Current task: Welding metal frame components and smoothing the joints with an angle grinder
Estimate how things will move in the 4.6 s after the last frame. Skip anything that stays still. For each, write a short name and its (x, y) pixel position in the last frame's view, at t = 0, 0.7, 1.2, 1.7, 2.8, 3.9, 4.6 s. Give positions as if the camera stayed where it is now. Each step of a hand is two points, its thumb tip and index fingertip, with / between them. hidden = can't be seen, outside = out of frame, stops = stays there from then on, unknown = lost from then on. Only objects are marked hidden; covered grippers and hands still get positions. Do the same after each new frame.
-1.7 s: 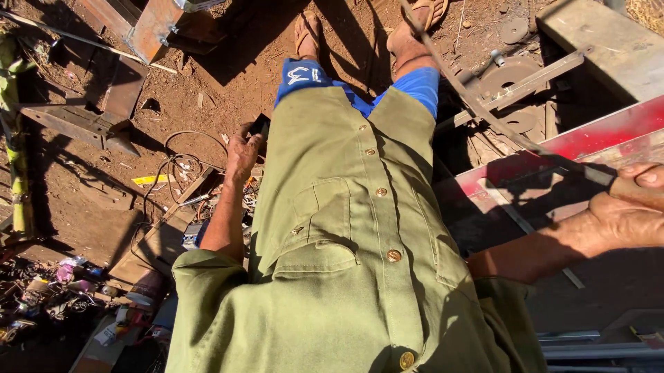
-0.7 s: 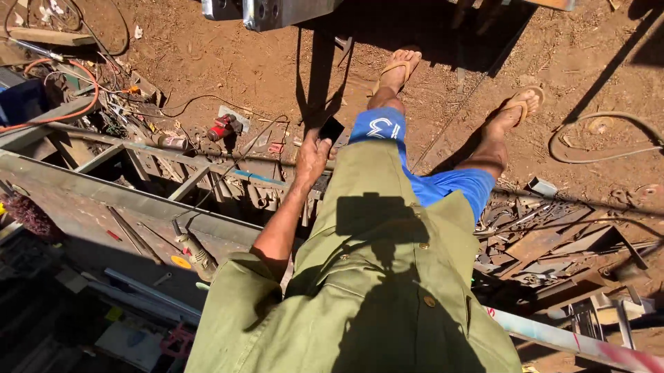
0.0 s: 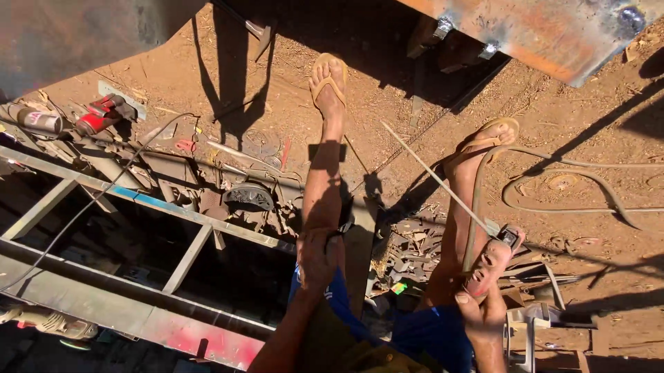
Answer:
dark welding glass: (334, 236) (305, 167) (336, 232) (346, 223) (348, 208) (367, 194) (369, 203)
red electrode holder with welding rod: (492, 263) (580, 207) (508, 277) (536, 258) (635, 318) outside hidden
left hand: (334, 238)/(336, 235) (280, 190)/(270, 157) (324, 241)/(324, 232) (350, 227)/(347, 217) (345, 215)/(336, 206) (370, 208)/(348, 191) (368, 210)/(358, 205)
right hand: (462, 293)/(475, 269) (523, 251)/(556, 261) (492, 297)/(514, 301) (503, 282)/(512, 276) (586, 330)/(577, 314) (630, 313)/(614, 302) unknown

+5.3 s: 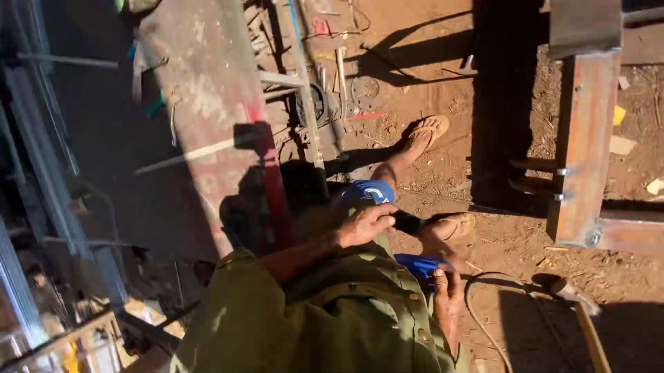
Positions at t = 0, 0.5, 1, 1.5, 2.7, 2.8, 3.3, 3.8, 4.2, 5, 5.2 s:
dark welding glass: (406, 222) (201, 192) (208, 205) (178, 202) hidden hidden hidden hidden hidden hidden hidden
angle grinder: hidden hidden hidden outside (556, 56) (590, 33) outside (614, 7) outside outside outside
left hand: (389, 220)/(396, 212) (204, 203)/(203, 198) (209, 211)/(209, 213) (179, 205)/(186, 204) (605, 54)/(573, 50) outside/(605, 17) outside outside outside outside outside
right hand: (439, 272)/(436, 266) (452, 164)/(452, 176) outside outside (451, 139)/(461, 150) (488, 125)/(479, 135) (520, 77)/(473, 100) (517, 101)/(471, 118) (553, 54)/(487, 81) (569, 27)/(501, 61) (555, 49)/(493, 76)

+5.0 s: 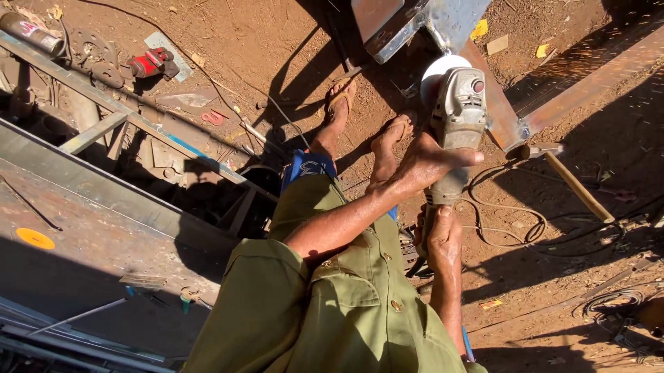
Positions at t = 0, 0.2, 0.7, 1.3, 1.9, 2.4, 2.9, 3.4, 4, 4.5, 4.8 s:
angle grinder: (456, 126) (456, 127) (459, 155) (467, 125) (478, 121) (474, 117) (475, 110) (477, 109) (502, 105) (494, 83) (495, 49)
left hand: (500, 157)/(466, 150) (500, 157)/(461, 145) (510, 184)/(453, 151) (506, 147)/(456, 108) (510, 144)/(483, 114) (501, 140)/(479, 114) (504, 141)/(489, 117) (505, 143)/(487, 120) (556, 134)/(515, 135) (529, 105)/(511, 110) (533, 78)/(509, 72)
right hand: (445, 202)/(422, 215) (445, 203)/(422, 215) (453, 225)/(436, 233) (470, 201)/(455, 212) (484, 200)/(466, 210) (483, 199)/(465, 214) (482, 198)/(465, 215) (481, 198)/(465, 216) (514, 179)/(485, 209) (519, 155)/(479, 186) (530, 126)/(484, 158)

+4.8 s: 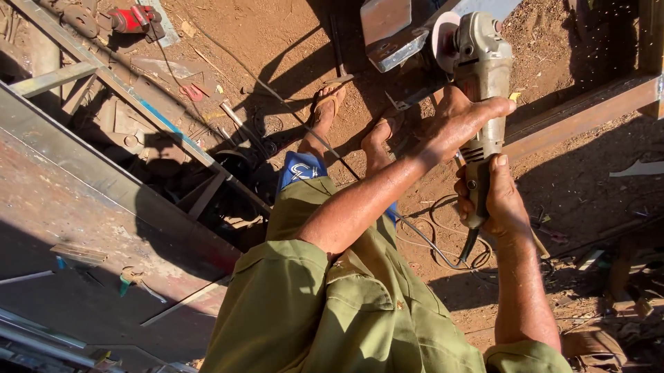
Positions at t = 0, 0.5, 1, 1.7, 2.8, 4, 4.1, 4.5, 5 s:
angle grinder: (485, 83) (502, 71) (516, 105) (503, 97) (441, 121) (441, 112) (445, 108) (476, 88) (485, 65)
left hand: (514, 114)/(493, 106) (531, 96)/(489, 86) (544, 123)/(506, 117) (555, 129)/(503, 125) (432, 143)/(425, 119) (450, 143)/(447, 120) (454, 145)/(450, 122) (499, 117)/(486, 103) (480, 108)/(462, 99)
right hand: (501, 157)/(457, 179) (516, 135)/(477, 165) (515, 159)/(485, 191) (505, 157)/(472, 188) (438, 199)/(430, 209) (442, 196)/(427, 210) (444, 194)/(428, 207) (484, 167)/(448, 191) (486, 149)/(455, 175)

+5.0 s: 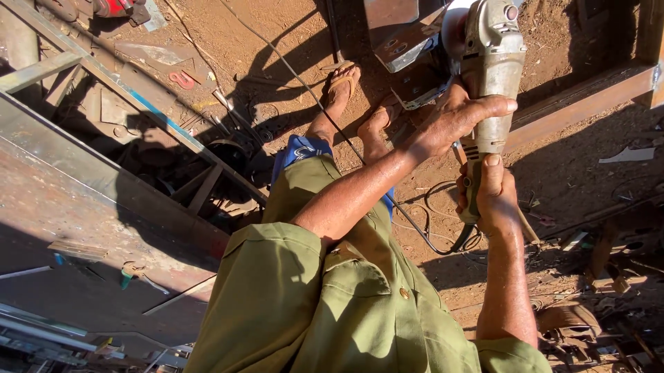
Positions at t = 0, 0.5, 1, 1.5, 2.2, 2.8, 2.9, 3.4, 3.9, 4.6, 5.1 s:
angle grinder: (493, 73) (442, 114) (457, 95) (460, 73) (410, 118) (410, 115) (404, 117) (423, 120) (428, 114) (471, 98) (467, 86)
left hand: (489, 120)/(468, 104) (445, 144)/(432, 116) (460, 141)/(454, 119) (489, 100)/(475, 80) (422, 162)/(400, 122) (448, 155)/(432, 128) (432, 155)/(420, 133) (443, 140)/(427, 103) (437, 148)/(430, 120) (476, 144)/(469, 119) (468, 130)/(469, 98)
right hand: (491, 155)/(459, 177) (435, 192)/(421, 204) (454, 172)/(434, 201) (475, 154)/(454, 183) (399, 199)/(395, 208) (390, 191)/(384, 204) (391, 195)/(383, 208) (409, 201)/(398, 214) (419, 195)/(406, 210) (446, 180)/(436, 190) (447, 168)/(444, 176)

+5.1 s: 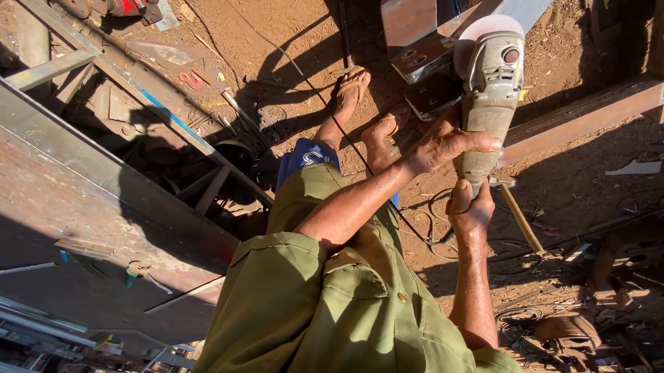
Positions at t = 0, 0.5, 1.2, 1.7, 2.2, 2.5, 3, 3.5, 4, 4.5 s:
angle grinder: (490, 98) (466, 113) (486, 101) (472, 142) (490, 112) (474, 115) (483, 115) (503, 98) (440, 132) (406, 186)
left hand: (492, 144)/(493, 111) (478, 152)/(474, 116) (498, 156)/(495, 123) (498, 190)/(488, 154) (521, 155)/(511, 126) (509, 162)/(499, 129) (512, 160)/(505, 128) (520, 149)/(512, 120) (472, 172)/(459, 139) (423, 226)/(415, 199)
right hand: (464, 179)/(460, 187) (457, 184)/(455, 192) (467, 180)/(465, 187) (461, 207)/(462, 208) (485, 182)/(487, 185) (478, 184)/(482, 187) (478, 183)/(481, 186) (482, 179)/(482, 183) (442, 201)/(449, 204) (387, 249)/(396, 243)

